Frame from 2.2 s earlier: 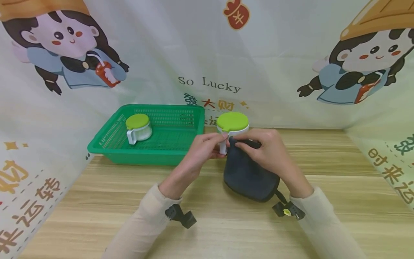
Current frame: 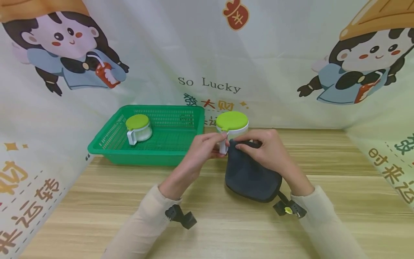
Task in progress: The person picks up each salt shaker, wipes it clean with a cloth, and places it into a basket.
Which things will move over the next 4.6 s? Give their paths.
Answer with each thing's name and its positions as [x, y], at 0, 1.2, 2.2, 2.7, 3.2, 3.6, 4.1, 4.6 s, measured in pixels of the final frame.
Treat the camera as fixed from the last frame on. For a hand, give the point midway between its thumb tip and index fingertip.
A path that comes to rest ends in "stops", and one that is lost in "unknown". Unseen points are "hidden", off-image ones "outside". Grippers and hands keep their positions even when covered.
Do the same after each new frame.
dark gray cleaning cloth: [252, 174] [257, 171] [264, 165] [255, 172] [262, 167] [263, 166] [258, 167] [259, 165]
right hand: [229, 143] [234, 139] [242, 134] [229, 142] [242, 132] stops

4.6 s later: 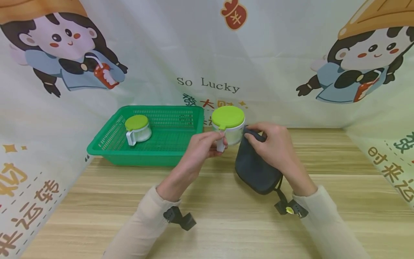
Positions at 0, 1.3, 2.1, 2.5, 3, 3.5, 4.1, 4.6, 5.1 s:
salt shaker with green lid: [228, 126] [236, 142] [246, 159] [246, 162] [251, 165] [246, 159] [244, 152] [232, 129] [194, 108]
dark gray cleaning cloth: [258, 165] [261, 166] [269, 173] [274, 177] [268, 188] [275, 172] [270, 169] [265, 160] [261, 162]
left hand: [219, 138] [207, 145] [208, 150] [208, 149] [212, 152] [208, 149] [207, 144] [206, 135] [178, 118]

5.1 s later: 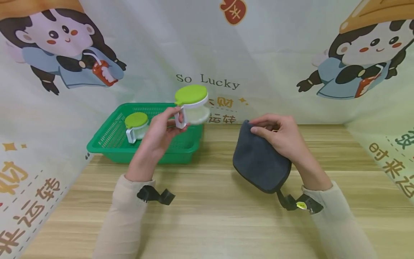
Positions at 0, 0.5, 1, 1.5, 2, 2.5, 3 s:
salt shaker with green lid: [193, 105] [160, 109] [159, 117] [164, 120] [162, 125] stops
dark gray cleaning cloth: [261, 159] [260, 159] [259, 161] [259, 161] [260, 158] [266, 155] [279, 163]
left hand: [178, 115] [155, 115] [154, 119] [160, 121] [159, 127] [160, 132] [159, 134]
right hand: [243, 126] [243, 126] [240, 128] [241, 129] [246, 123] [260, 125] [281, 140]

